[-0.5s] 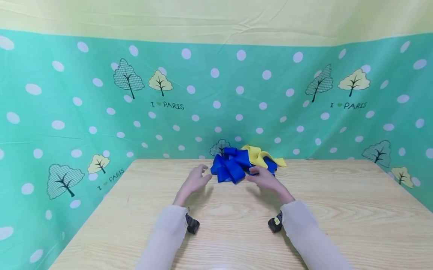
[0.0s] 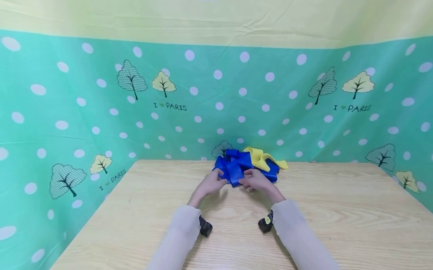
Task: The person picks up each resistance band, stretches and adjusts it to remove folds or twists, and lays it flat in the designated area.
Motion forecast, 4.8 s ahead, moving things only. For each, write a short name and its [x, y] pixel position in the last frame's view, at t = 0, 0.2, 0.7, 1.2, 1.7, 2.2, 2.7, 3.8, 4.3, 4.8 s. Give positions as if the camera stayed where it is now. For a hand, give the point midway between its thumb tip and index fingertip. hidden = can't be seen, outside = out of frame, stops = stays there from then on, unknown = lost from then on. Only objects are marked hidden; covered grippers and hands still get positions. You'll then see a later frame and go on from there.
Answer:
blue resistance band: [234, 173] [233, 175] [232, 171] [230, 167] [229, 167] [233, 167] [235, 161] [242, 148] [232, 164] [225, 179]
left hand: [222, 179] [225, 179] [228, 175] [226, 163] [222, 154] [228, 158] [233, 143] [240, 163] [227, 189] [220, 209]
right hand: [240, 178] [237, 178] [236, 171] [234, 173] [233, 174] [235, 161] [233, 144] [245, 112] [234, 118] [227, 130]

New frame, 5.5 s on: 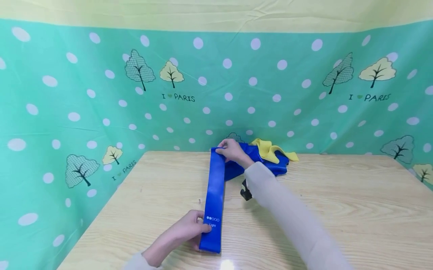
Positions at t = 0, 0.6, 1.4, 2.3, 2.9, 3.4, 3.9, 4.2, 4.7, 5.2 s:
blue resistance band: [215, 195] [204, 207] [207, 212] [194, 210] [197, 207] [207, 217] stops
blue resistance band: hidden [229, 176] [229, 176] [229, 176] [229, 176] [229, 176] [229, 176] [229, 179] [229, 172] [230, 163]
left hand: [210, 229] [197, 243] [205, 245] [189, 249] [191, 243] [188, 236] [189, 226] [195, 217] [206, 203] [213, 194]
right hand: [215, 151] [204, 167] [215, 167] [211, 168] [211, 167] [217, 166] [222, 171] [222, 177] [231, 182] [231, 173]

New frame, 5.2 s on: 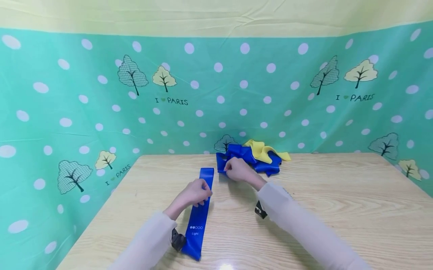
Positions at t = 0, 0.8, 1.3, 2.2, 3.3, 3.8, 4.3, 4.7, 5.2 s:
blue resistance band: [223, 164] [225, 162] [230, 160] [238, 166] [239, 148] [242, 141] [247, 159] [245, 149] [245, 154]
left hand: [207, 194] [214, 170] [223, 167] [228, 156] [233, 137] [238, 142] [244, 144] [243, 156] [238, 166]
right hand: [225, 174] [226, 152] [229, 147] [231, 155] [235, 131] [237, 117] [241, 109] [242, 108] [242, 115]

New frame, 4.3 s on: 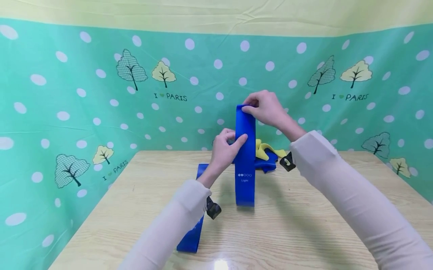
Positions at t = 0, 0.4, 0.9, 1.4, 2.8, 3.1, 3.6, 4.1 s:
blue resistance band: [246, 155] [244, 145] [244, 150] [246, 154] [259, 172] [256, 175] [245, 181] [230, 195]
left hand: [243, 140] [242, 153] [236, 162] [237, 172] [227, 210] [226, 216] [225, 226] [220, 248]
right hand: [241, 106] [241, 105] [241, 112] [247, 120] [279, 134] [275, 134] [258, 136] [234, 145]

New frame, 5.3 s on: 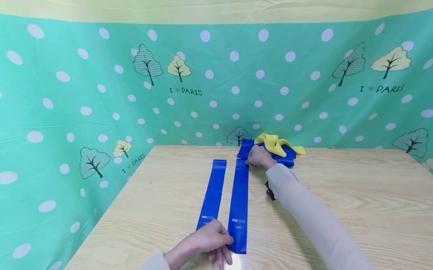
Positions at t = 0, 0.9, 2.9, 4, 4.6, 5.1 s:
yellow resistance band: [277, 146] [277, 146] [277, 146] [291, 143] [287, 143] [290, 143]
left hand: [232, 251] [224, 247] [251, 183] [257, 179] [258, 180] [264, 178]
right hand: [247, 164] [242, 165] [311, 153] [299, 159] [301, 159] [299, 152]

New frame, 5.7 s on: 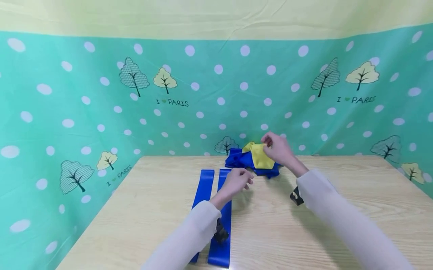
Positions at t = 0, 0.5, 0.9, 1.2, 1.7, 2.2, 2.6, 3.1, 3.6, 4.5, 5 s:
yellow resistance band: [262, 157] [258, 161] [253, 171] [255, 176] [256, 178] [256, 180] [258, 186] [259, 196] [258, 192] [262, 190] [261, 189]
left hand: [249, 177] [240, 181] [241, 194] [242, 198] [255, 213] [249, 208] [254, 217] [250, 232] [227, 222] [216, 194] [216, 191]
right hand: [263, 146] [241, 182] [241, 202] [254, 195] [252, 197] [252, 190] [258, 178] [266, 166] [282, 163] [301, 179] [303, 183]

